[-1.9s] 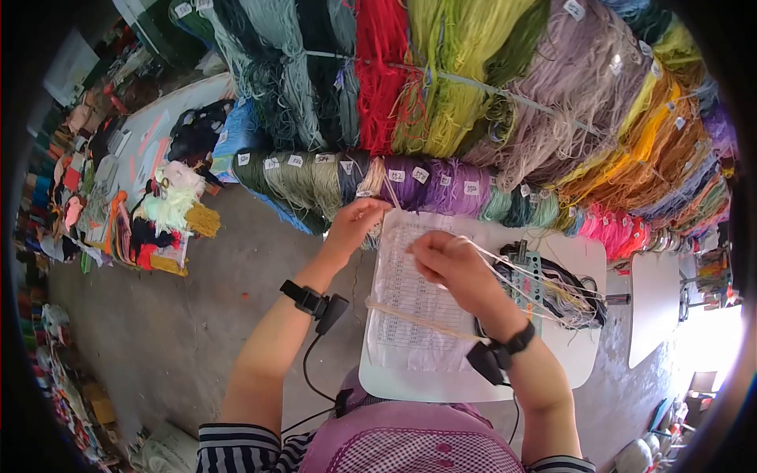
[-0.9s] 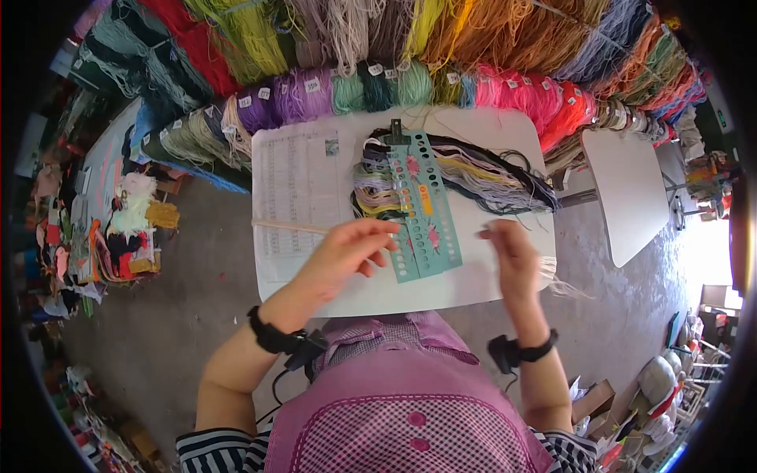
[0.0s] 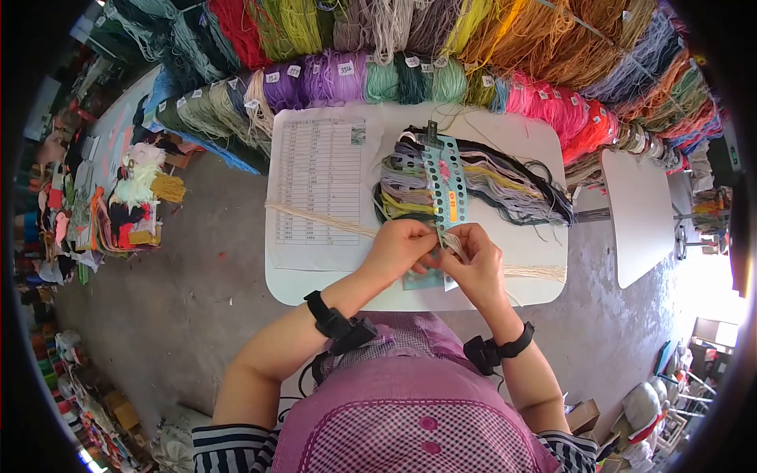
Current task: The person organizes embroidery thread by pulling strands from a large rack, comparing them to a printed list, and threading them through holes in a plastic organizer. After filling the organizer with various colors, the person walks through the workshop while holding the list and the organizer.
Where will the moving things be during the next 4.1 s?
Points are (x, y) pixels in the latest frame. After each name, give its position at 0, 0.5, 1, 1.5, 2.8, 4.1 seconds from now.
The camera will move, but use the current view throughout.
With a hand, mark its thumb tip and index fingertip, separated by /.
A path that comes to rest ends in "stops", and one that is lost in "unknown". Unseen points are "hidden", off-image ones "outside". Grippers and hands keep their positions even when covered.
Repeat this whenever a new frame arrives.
printed paper list: (322, 192) (322, 192) (322, 192) (322, 192) (327, 178) (117, 323)
teal plastic thread organizer with threads: (442, 203) (442, 203) (442, 203) (442, 203) (442, 213) (161, 248)
cream thread strands: (455, 248) (429, 240) (440, 240) (321, 207) (337, 217) hidden
left hand: (434, 236)/(437, 239) (399, 231)/(417, 224) (422, 251)/(422, 248) (240, 186)/(239, 210) (280, 197)/(268, 192) (105, 319)/(105, 305)
right hand: (445, 253)/(452, 238) (433, 248)/(439, 235) (438, 230)/(446, 235) (434, 230)/(442, 235) (441, 240)/(466, 219) (138, 274)/(138, 264)

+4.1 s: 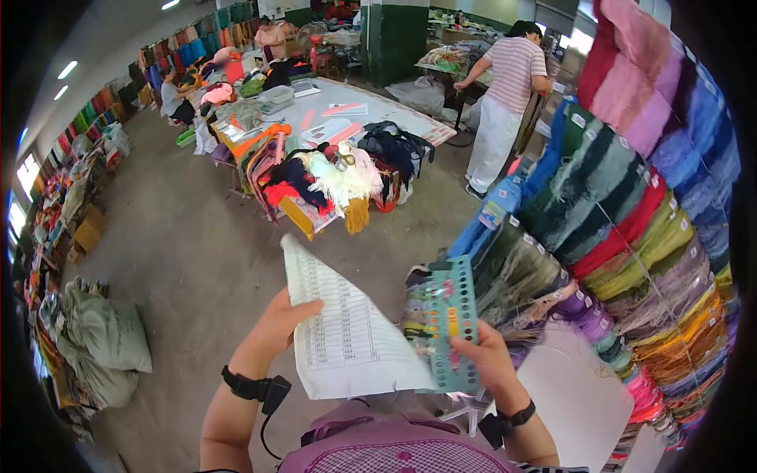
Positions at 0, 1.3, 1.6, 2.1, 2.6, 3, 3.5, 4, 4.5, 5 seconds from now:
printed paper list: (345, 331) (449, 132) (505, 128) (550, 136) (568, 131) (544, 97) (524, 110) (476, 136) (404, 183) (381, 258)
teal plastic thread organizer with threads: (452, 325) (475, 154) (499, 138) (529, 139) (510, 99) (502, 101) (488, 90) (437, 121) (348, 174) (311, 249)
left hand: (320, 303)/(324, 285) (447, 131)/(458, 133) (508, 124)/(514, 130) (552, 132)/(554, 135) (569, 116)/(576, 123) (541, 88)/(548, 92) (534, 105)/(539, 110) (494, 125)/(495, 137) (435, 165)/(434, 187) (420, 231)/(417, 262)
right hand: (455, 339)/(453, 328) (472, 150)/(474, 153) (495, 132)/(498, 137) (526, 131)/(529, 138) (498, 87)/(502, 98) (494, 99)/(498, 104) (493, 96)/(497, 98) (444, 127)/(446, 132) (365, 176)/(362, 185) (332, 250)/(327, 263)

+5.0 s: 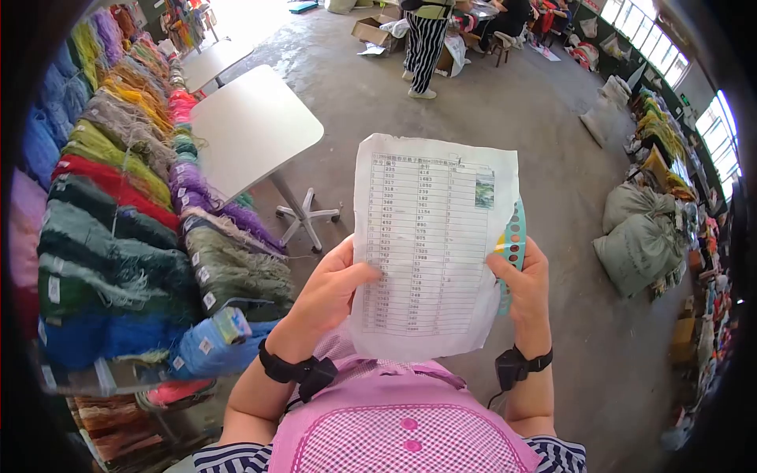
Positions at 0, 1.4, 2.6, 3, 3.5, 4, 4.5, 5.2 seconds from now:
printed paper list: (432, 246) (465, 99) (558, 127) (628, 211) (665, 266) (679, 272) (689, 304) (701, 344)
teal plastic thread organizer with threads: (515, 246) (500, 82) (594, 148) (649, 241) (676, 298) (688, 298) (692, 326) (701, 362)
left hand: (376, 273)/(388, 234) (451, 110)/(439, 96) (541, 115)/(542, 116) (618, 192)/(619, 195) (664, 249)/(663, 255) (680, 257)/(679, 262) (687, 291)/(685, 296) (703, 332)/(701, 337)
right hand: (489, 256)/(493, 240) (495, 92)/(489, 86) (584, 148)/(584, 146) (639, 236)/(640, 238) (670, 292)/(669, 293) (686, 291)/(685, 293) (690, 319)/(691, 321) (700, 356)/(699, 358)

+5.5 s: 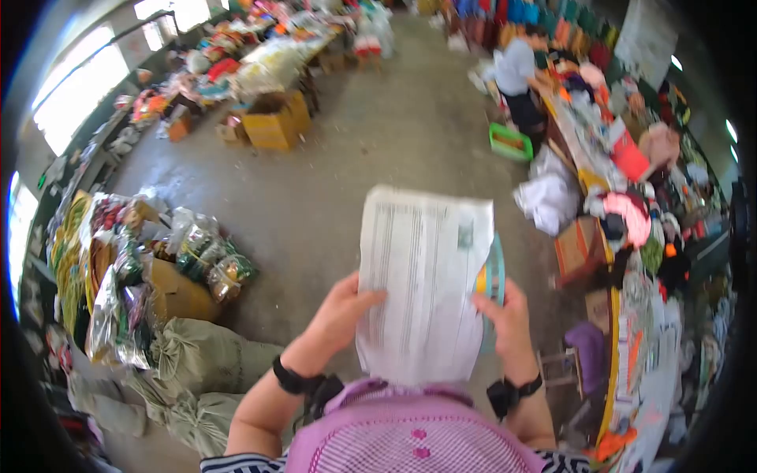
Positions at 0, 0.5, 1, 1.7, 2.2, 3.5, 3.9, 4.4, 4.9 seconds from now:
printed paper list: (423, 284) (401, 111) (343, 61) (348, 19) (371, 14) (379, 13) (404, 4) outside outside
teal plastic thread organizer with threads: (493, 278) (444, 107) (374, 52) (378, 27) (392, 18) (418, 7) (424, 6) (414, 1) outside
left hand: (382, 297)/(391, 278) (375, 117)/(380, 115) (334, 67)/(334, 66) (340, 23)/(339, 23) (364, 15)/(365, 15) (382, 14)/(383, 14) (401, 4)/(401, 4) outside outside
right hand: (474, 298)/(478, 285) (434, 115)/(436, 112) (371, 55)/(370, 57) (380, 30)/(378, 30) (392, 19)/(392, 20) (419, 5)/(420, 5) (426, 4)/(426, 4) outside outside

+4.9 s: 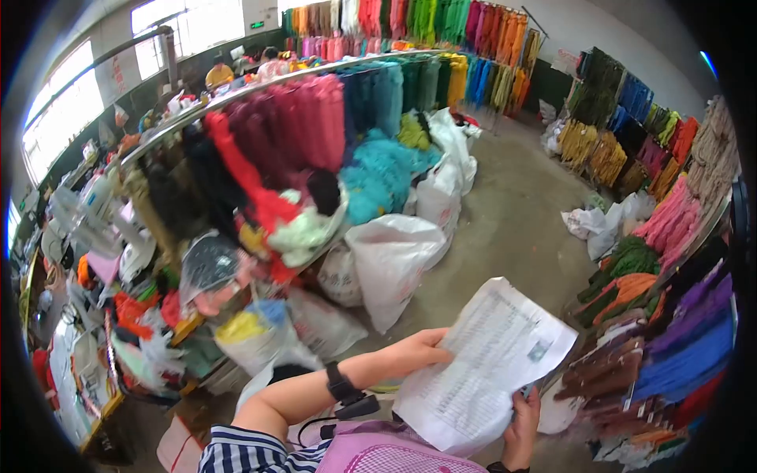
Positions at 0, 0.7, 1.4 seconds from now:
printed paper list: (485, 364) (537, 186) (550, 130)
teal plastic thread organizer with threads: (525, 390) (567, 190) (565, 137)
left hand: (455, 359)/(470, 345) (528, 176)/(530, 178) (542, 127)/(541, 129)
right hand: (515, 390)/(519, 380) (564, 195)/(563, 192) (562, 135)/(562, 135)

